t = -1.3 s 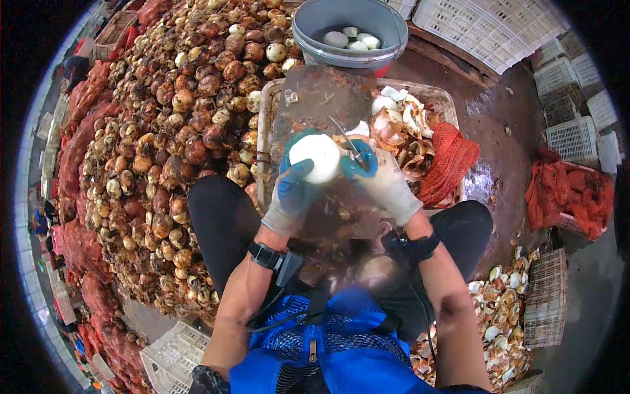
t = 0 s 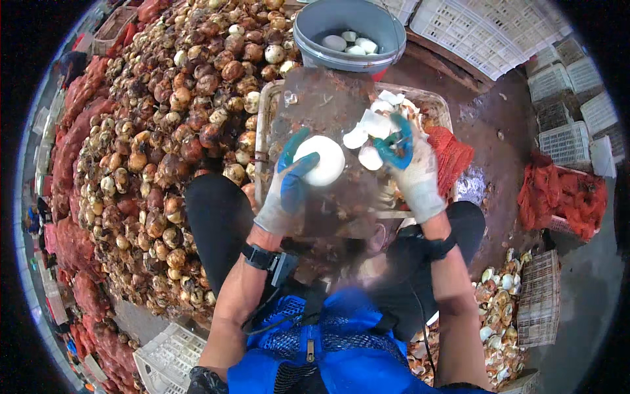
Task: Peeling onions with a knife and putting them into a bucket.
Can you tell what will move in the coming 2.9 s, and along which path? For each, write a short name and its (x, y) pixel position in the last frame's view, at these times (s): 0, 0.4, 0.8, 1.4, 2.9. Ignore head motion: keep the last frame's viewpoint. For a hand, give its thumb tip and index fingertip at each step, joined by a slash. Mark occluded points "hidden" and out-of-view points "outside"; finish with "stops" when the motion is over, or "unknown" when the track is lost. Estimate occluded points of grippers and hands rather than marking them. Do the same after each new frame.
peeled white onion: (320, 161) (332, 159) (374, 42) hidden hidden
small curved knife: (390, 144) (356, 136) (369, 92) (383, 45) (340, 161)
white onion peel piece: (377, 123) (389, 109) hidden hidden hidden
left hand: (317, 159)/(312, 132) (327, 152)/(313, 126) (168, 153)/(167, 134) (181, 213)/(178, 212) (209, 156)/(208, 136)
right hand: (379, 152)/(391, 128) (346, 157)/(344, 153) (381, 50)/(391, 43) (379, 69)/(380, 58) (335, 176)/(335, 168)

